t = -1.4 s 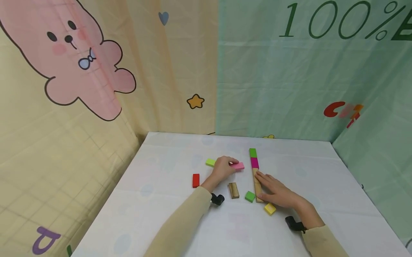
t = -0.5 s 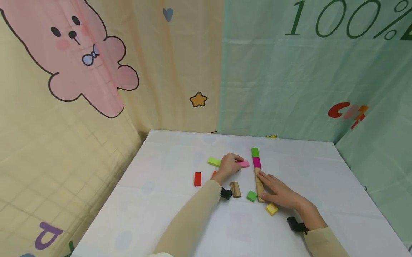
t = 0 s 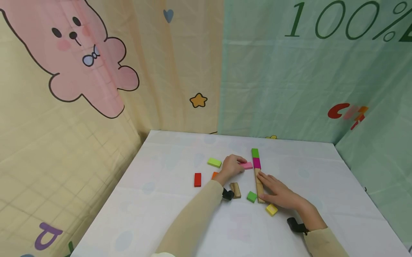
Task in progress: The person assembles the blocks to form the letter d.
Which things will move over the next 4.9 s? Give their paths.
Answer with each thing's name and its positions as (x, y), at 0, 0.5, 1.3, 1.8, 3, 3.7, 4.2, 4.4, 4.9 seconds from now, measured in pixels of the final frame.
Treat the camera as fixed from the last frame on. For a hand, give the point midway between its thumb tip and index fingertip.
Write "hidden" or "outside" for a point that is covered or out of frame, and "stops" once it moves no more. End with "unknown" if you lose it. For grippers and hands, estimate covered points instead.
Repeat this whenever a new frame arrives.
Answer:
left hand: (245, 166) (246, 167) (246, 167) (243, 163) (223, 158) (216, 162) stops

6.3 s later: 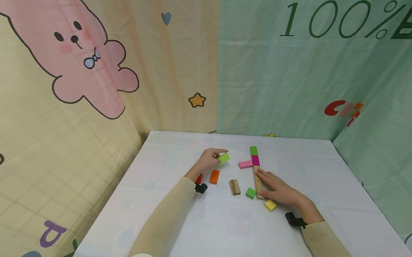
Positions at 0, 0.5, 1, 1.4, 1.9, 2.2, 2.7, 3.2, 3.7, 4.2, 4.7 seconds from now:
lime green block: (223, 158) (227, 160) (231, 167) stops
left hand: (222, 157) (227, 159) (230, 164) (231, 166) (234, 167) (235, 167) (234, 167) (235, 167) (235, 167) (231, 163) (233, 170)

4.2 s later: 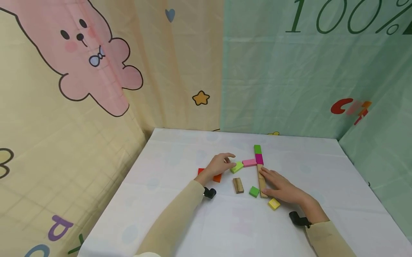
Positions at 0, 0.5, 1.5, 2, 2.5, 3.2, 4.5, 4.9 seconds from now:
short brown wooden block: (238, 186) (238, 186) (239, 185) (239, 185) (239, 185) (239, 186) (232, 181) (230, 179)
left hand: (234, 161) (237, 168) (240, 183) (240, 185) (240, 185) (239, 188) (232, 181) (231, 180)

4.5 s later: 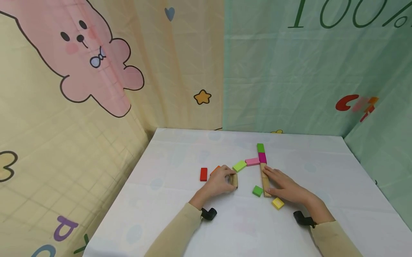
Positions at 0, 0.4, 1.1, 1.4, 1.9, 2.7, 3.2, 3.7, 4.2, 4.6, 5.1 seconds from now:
left hand: (235, 181) (233, 179) (233, 179) (233, 179) (233, 178) (234, 177) (231, 170) (221, 164) (211, 165) (206, 170) (205, 172)

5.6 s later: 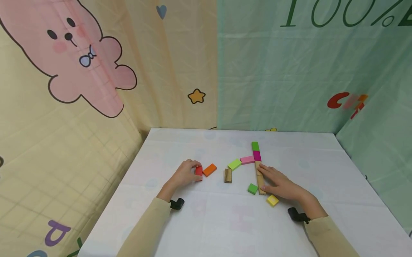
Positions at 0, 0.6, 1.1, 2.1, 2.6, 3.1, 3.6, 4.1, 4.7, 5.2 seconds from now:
red block: (199, 173) (198, 174) (202, 175) (214, 183) (220, 186) (225, 187) (229, 188) (232, 189) stops
left hand: (201, 173) (198, 171) (199, 172) (211, 178) (217, 181) (221, 182) (224, 184) (228, 185) (229, 189) (230, 191)

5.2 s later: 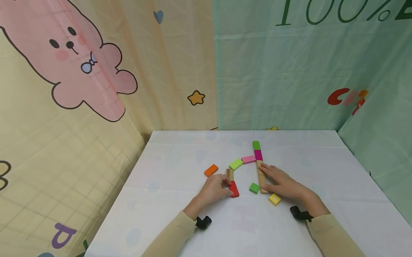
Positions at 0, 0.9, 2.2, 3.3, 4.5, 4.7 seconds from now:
left hand: (231, 191) (233, 191) (224, 178) (212, 170) stops

